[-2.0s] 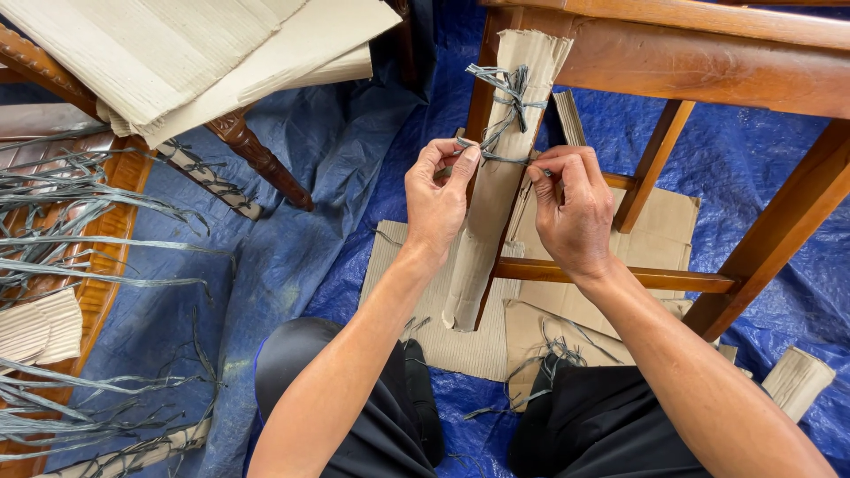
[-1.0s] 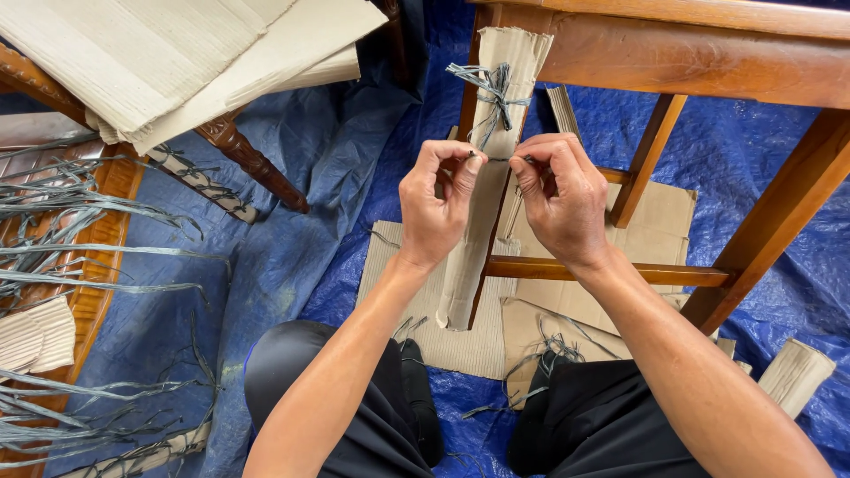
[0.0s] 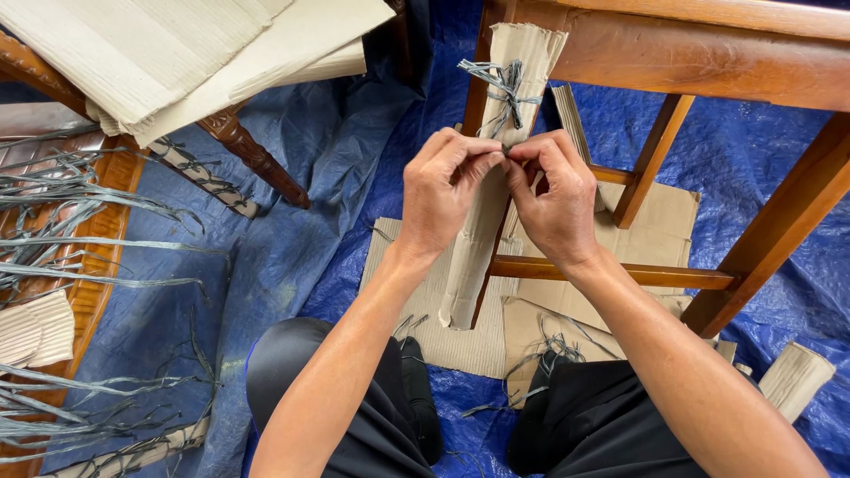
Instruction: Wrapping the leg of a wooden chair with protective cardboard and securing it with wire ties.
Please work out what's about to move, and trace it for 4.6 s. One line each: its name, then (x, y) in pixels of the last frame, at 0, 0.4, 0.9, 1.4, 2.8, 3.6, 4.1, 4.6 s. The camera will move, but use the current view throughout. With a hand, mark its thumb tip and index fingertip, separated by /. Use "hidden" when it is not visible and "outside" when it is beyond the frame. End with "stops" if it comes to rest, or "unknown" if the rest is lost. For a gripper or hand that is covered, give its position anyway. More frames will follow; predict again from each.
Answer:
short grey-blue tie strip: (505, 154) (493, 157) (496, 157) (496, 156) (497, 150) (490, 164) (490, 171) (500, 157)
left hand: (500, 151)/(501, 152) (476, 134)/(476, 137) (486, 164)/(481, 155) (478, 154)/(474, 157) (486, 154)/(485, 163) (492, 163)/(495, 155) stops

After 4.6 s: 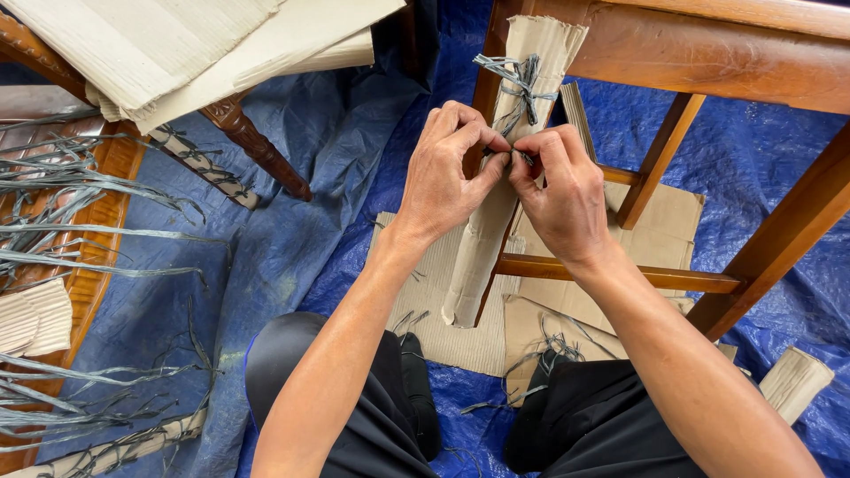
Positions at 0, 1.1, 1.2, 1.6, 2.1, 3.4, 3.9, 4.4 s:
short grey-blue tie strip: (417, 319) (417, 319) (417, 319) (417, 319) (417, 319) (414, 311) (477, 217) (494, 165)
left hand: (505, 156)/(503, 151) (503, 151)/(508, 145) (502, 149)/(507, 142) (498, 146)/(505, 139) (494, 145)/(502, 137) (426, 319)/(421, 313) (483, 242)/(485, 203) (453, 176)/(464, 138)
right hand: (518, 153)/(518, 147) (532, 162)/(534, 155) (529, 161)/(533, 155) (526, 163)/(535, 159) (525, 168)/(531, 159) (590, 157)/(592, 142) (502, 233)/(488, 240) (532, 179)/(527, 181)

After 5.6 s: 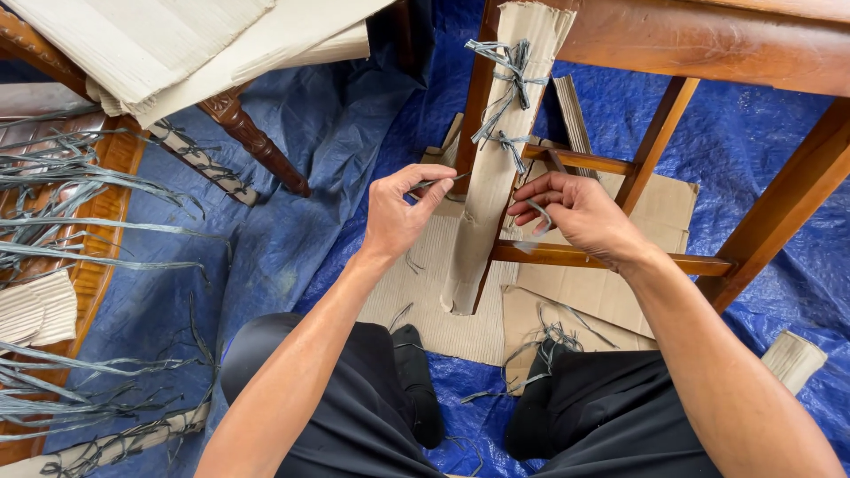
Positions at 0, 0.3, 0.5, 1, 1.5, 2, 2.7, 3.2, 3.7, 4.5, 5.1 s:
short grey-blue tie strip: (510, 197) (508, 193) (510, 199) (490, 204) (489, 192) (508, 204) (499, 188) (491, 197) (494, 192) (504, 183) (502, 182)
left hand: (451, 181)/(456, 174) (457, 185)/(457, 183) (457, 180)/(456, 183) (475, 208)/(477, 212) (483, 201)/(487, 205) (501, 205)/(506, 209) (477, 193)/(491, 179) (481, 186)/(475, 200) (493, 186)/(490, 191) (473, 165)/(467, 170) (462, 161)/(458, 167)
right hand: (545, 212)/(518, 197) (526, 196)/(519, 197) (519, 199)/(512, 195) (503, 198)/(491, 191) (497, 190)/(494, 184) (493, 197)/(481, 189) (503, 188)/(491, 189) (498, 191)/(496, 194) (495, 194)/(501, 196) (514, 190)/(519, 194) (515, 191)/(523, 196)

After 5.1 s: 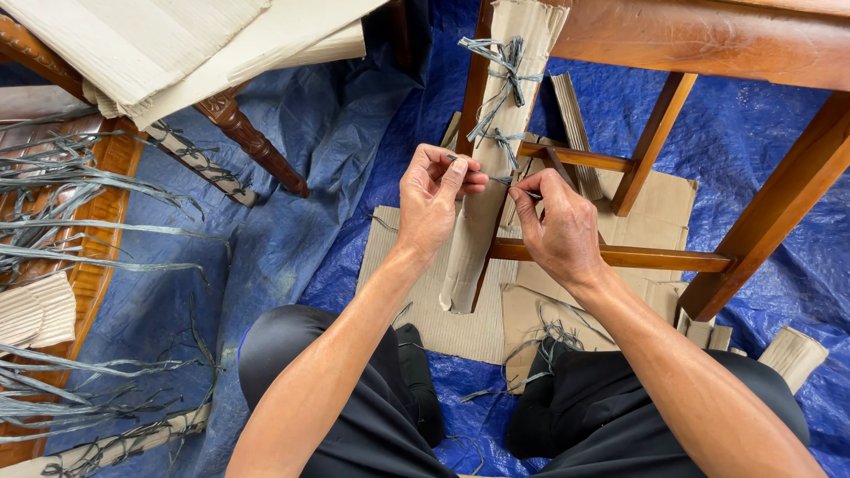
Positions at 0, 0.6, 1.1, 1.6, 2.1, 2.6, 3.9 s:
short grey-blue tie strip: (501, 179) (502, 185) (500, 182) (490, 179) (488, 181) (482, 175) (476, 194)
left hand: (460, 158)/(456, 164) (500, 188)/(502, 173) (501, 181)/(498, 180) (478, 172)/(479, 177) (480, 174)/(474, 178) (480, 186)/(481, 193) (481, 185)/(480, 183)
right hand: (514, 188)/(521, 193) (502, 180)/(507, 182) (497, 183)/(497, 179) (499, 180)/(499, 179) (499, 180)/(494, 179) (488, 175)/(490, 173) (491, 183)/(489, 183)

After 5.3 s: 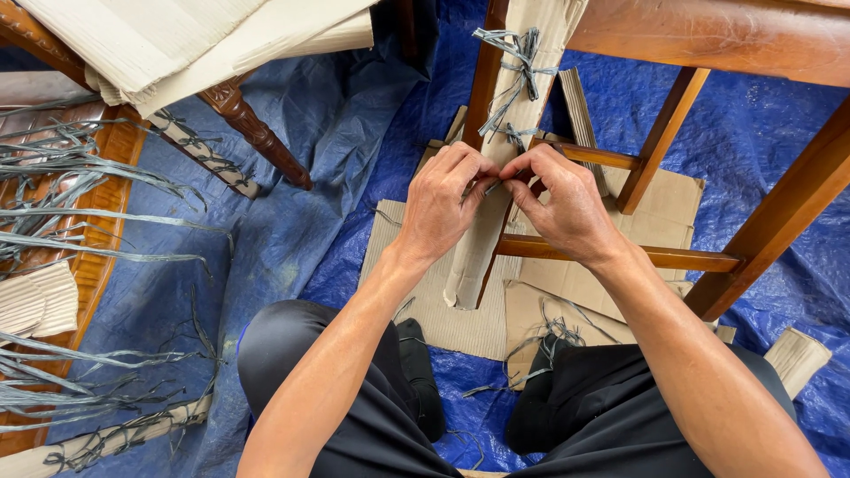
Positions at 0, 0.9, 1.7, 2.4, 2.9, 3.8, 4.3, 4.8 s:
short grey-blue tie strip: (491, 185) (505, 178) (507, 172) (505, 171) (506, 173) (510, 168) stops
left hand: (492, 173)/(494, 176) (497, 174)/(494, 174) (497, 170)/(501, 171) (497, 178)/(500, 169) (501, 174)/(501, 171) (501, 165)/(507, 164) (497, 165)/(503, 167) (496, 168)/(508, 161)
right hand: (509, 182)/(507, 175) (511, 172)/(511, 169) (510, 169)/(515, 171) (511, 168)/(513, 170) (509, 170)/(513, 170) (515, 168)/(517, 168) (516, 172)/(526, 174) (525, 171)/(531, 173)

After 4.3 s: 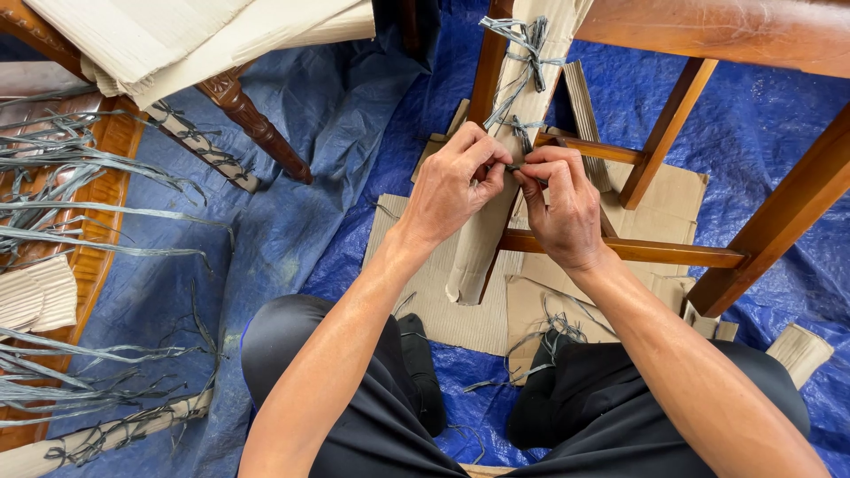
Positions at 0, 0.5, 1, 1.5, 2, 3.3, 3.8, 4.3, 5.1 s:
right hand: (517, 169)/(527, 171) (526, 168)/(532, 170) (526, 159)/(532, 162) (531, 152)/(538, 159) (508, 193)/(530, 181) (510, 171)/(517, 171) stops

